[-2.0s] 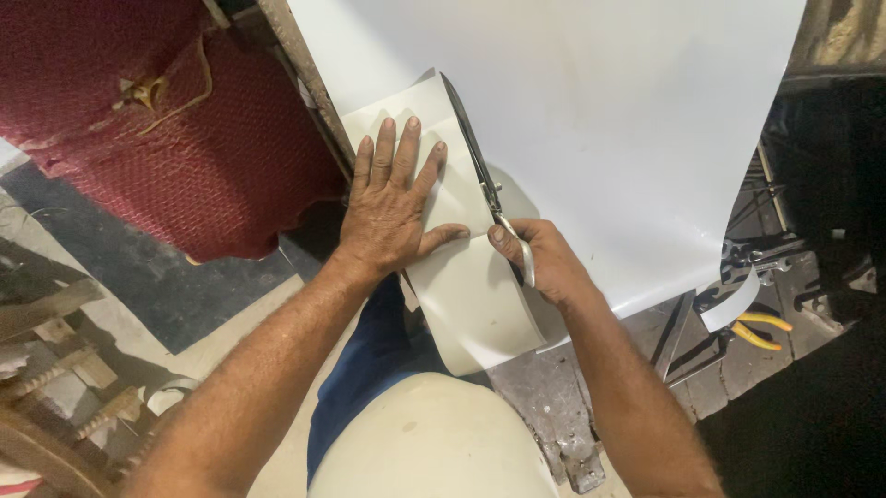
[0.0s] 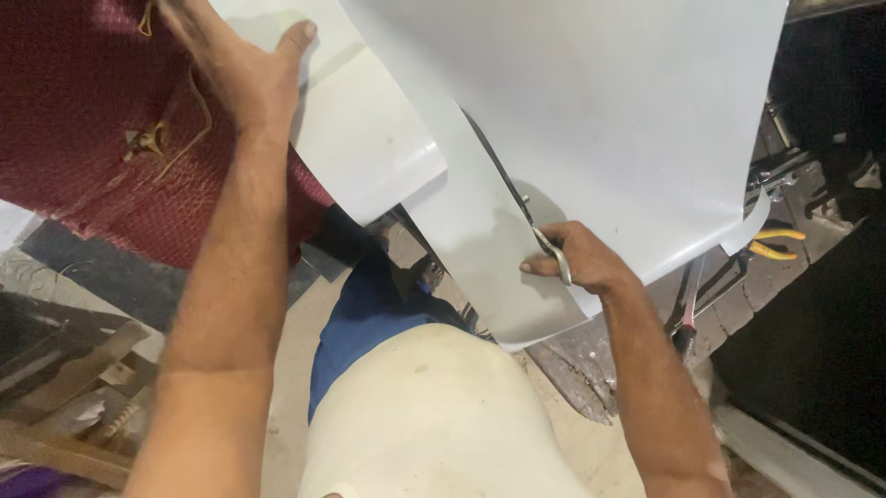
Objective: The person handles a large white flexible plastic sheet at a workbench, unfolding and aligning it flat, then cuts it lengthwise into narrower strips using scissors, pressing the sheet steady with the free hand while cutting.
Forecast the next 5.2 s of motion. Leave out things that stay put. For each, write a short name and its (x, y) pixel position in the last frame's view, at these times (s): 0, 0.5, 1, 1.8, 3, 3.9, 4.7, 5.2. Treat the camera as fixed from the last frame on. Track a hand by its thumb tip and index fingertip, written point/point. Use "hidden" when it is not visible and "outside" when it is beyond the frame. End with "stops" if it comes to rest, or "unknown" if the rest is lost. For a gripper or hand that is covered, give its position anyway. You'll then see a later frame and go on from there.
large metal scissors: (526, 214) (557, 287) (553, 266) (545, 244) (545, 232) (552, 234) (555, 233) (555, 224)
creased off-white template strip: (330, 76) (371, 94) (413, 112) (391, 110) (403, 119) (441, 151) (440, 150) (408, 125)
right hand: (526, 272)/(527, 253) (563, 346)/(556, 324) (574, 318)/(561, 297) (549, 299)/(543, 282) (554, 273)/(544, 264) (568, 274)/(556, 265) (574, 278)/(560, 268) (568, 265)/(555, 259)

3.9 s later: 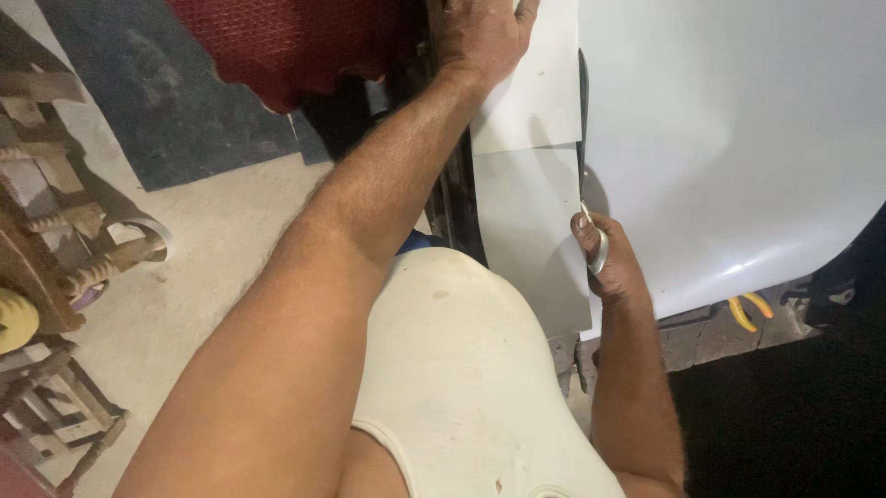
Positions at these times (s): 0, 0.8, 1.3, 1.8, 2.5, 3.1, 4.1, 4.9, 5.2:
large metal scissors: (581, 180) (586, 179) (587, 175) (590, 167) (592, 165) (592, 164) (596, 171) (577, 182) (570, 194)
creased off-white template strip: (529, 35) (530, 31) outside outside outside outside (534, 12) outside outside
left hand: outside/(506, 0) outside outside outside outside outside outside (555, 24)/outside (540, 20)/outside
right hand: (581, 217)/(561, 220) (585, 223)/(564, 224) (582, 213)/(561, 217) (577, 210)/(575, 213) (583, 208)/(573, 215) (578, 207)/(570, 215) (588, 213)/(581, 228) (593, 228)/(572, 245) (588, 240)/(559, 250)

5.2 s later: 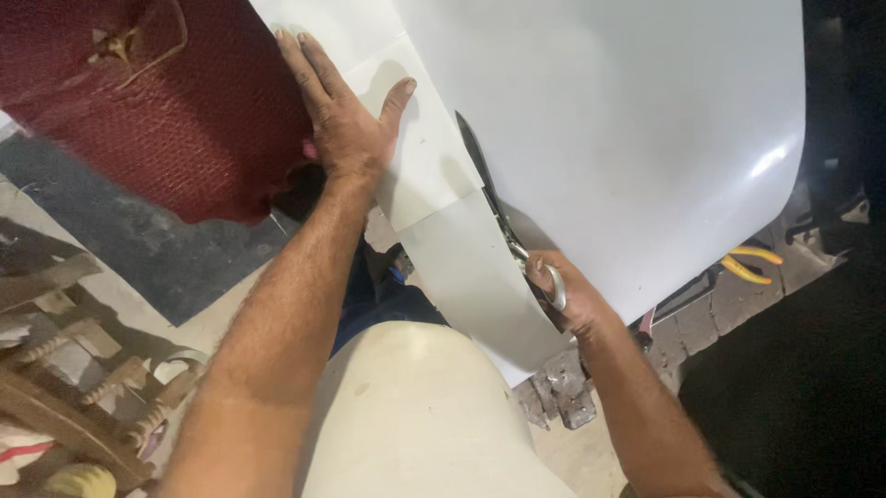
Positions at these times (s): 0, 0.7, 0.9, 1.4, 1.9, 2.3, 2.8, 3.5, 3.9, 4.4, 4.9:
large metal scissors: (504, 225) (494, 229) (494, 228) (482, 242) (488, 240) (483, 245) (486, 233) (496, 224) (492, 201) (483, 171) (477, 149)
creased off-white template strip: (371, 69) (368, 70) (366, 70) (356, 72) (351, 76) (353, 73) (362, 70) (368, 69) (367, 63) stops
left hand: (409, 85)/(300, 40) (395, 101)/(295, 55) (395, 102)/(296, 56) (376, 102)/(289, 57) (371, 100)/(285, 59) (371, 100)/(284, 59) (382, 99)/(292, 58) (396, 90)/(299, 51) (401, 86)/(301, 41) (403, 85)/(300, 40) (409, 85)/(305, 36)
right hand: (532, 268)/(518, 279) (523, 267)/(513, 265) (523, 265)/(509, 266) (506, 293)/(499, 297) (469, 304)/(499, 310) (476, 297)/(486, 305) (502, 281)/(487, 282) (508, 272)/(500, 274) (500, 242)/(493, 251) (493, 213)/(492, 234) (487, 186)/(487, 206)

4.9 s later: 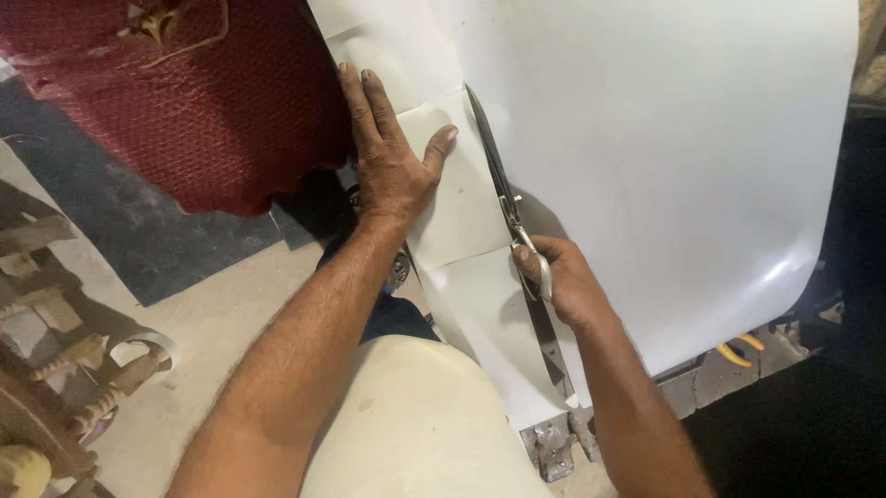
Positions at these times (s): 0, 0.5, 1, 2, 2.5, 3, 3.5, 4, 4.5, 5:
large metal scissors: (508, 206) (506, 199) (503, 184) (489, 147) (483, 131) (483, 128) (477, 112) (474, 99) stops
left hand: (453, 133)/(367, 75) (455, 132)/(406, 70) (457, 129)/(414, 70) (451, 122)/(413, 62) (450, 123)/(411, 64) (452, 123)/(411, 68) (433, 118)/(406, 71) (438, 109)/(415, 64) (441, 117)/outside (431, 116)/outside
right hand: (513, 245)/(506, 260) (516, 242)/(506, 259) (504, 225)/(496, 236) (493, 181)/(493, 207) (489, 165)/(484, 187) (484, 162)/(484, 187) (482, 144)/(479, 168) (479, 130)/(475, 155) (480, 130)/(475, 158) (475, 139)/(478, 162)

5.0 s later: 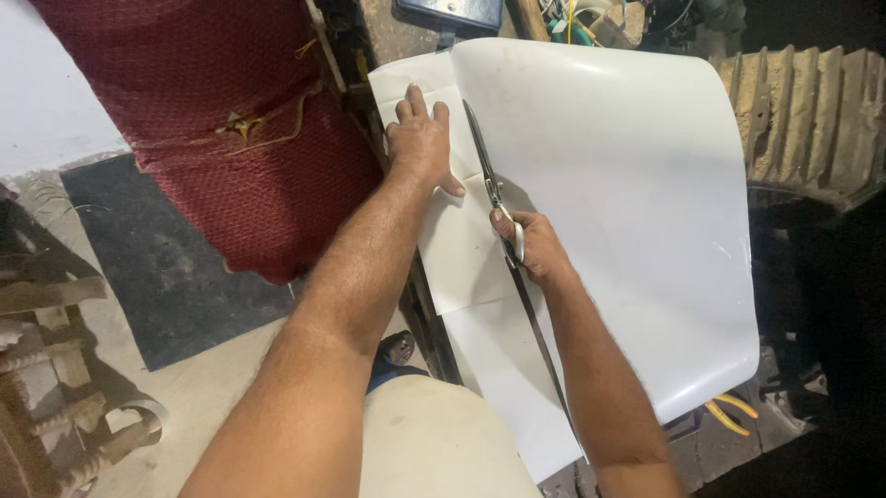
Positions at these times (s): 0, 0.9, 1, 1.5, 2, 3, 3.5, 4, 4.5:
large metal scissors: (493, 188) (481, 152) (481, 152) (477, 148) (476, 148) (484, 159) (481, 158) (476, 146) (477, 137)
right hand: (492, 213)/(492, 234) (486, 171)/(480, 201) (485, 172)/(480, 200) (478, 166)/(481, 201) (483, 164)/(484, 204) (504, 169)/(495, 207) (495, 173)/(491, 205) (485, 164)/(481, 195) (482, 154)/(484, 184)

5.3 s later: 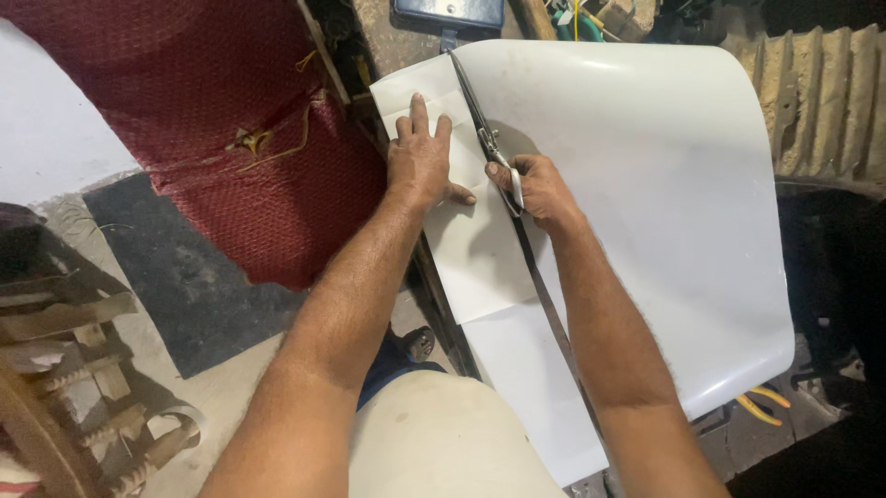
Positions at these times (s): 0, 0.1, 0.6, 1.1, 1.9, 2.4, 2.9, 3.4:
large metal scissors: (487, 140) (486, 139) (487, 140) (484, 140) (606, 325) (631, 447) (595, 411) (597, 408)
creased off-white template strip: (454, 196) (454, 196) (454, 196) (454, 198) (452, 207) (429, 190) (385, 197) (393, 185)
large white plastic sheet: (634, 219) (634, 219) (634, 219) (634, 219) (634, 219) (634, 219) (634, 219) (616, 235)
left hand: (471, 209)/(443, 119) (472, 208)/(443, 120) (472, 208)/(446, 118) (474, 209)/(441, 117) (458, 187)/(434, 132) (416, 172)/(351, 128) (356, 178)/(338, 155) (374, 173)/(380, 141)
right hand: (486, 164)/(495, 182) (486, 165)/(495, 181) (487, 160)/(499, 193) (487, 166)/(495, 190) (584, 372)/(601, 377) (607, 481)/(632, 485) (596, 459)/(605, 431) (695, 285)/(785, 252)

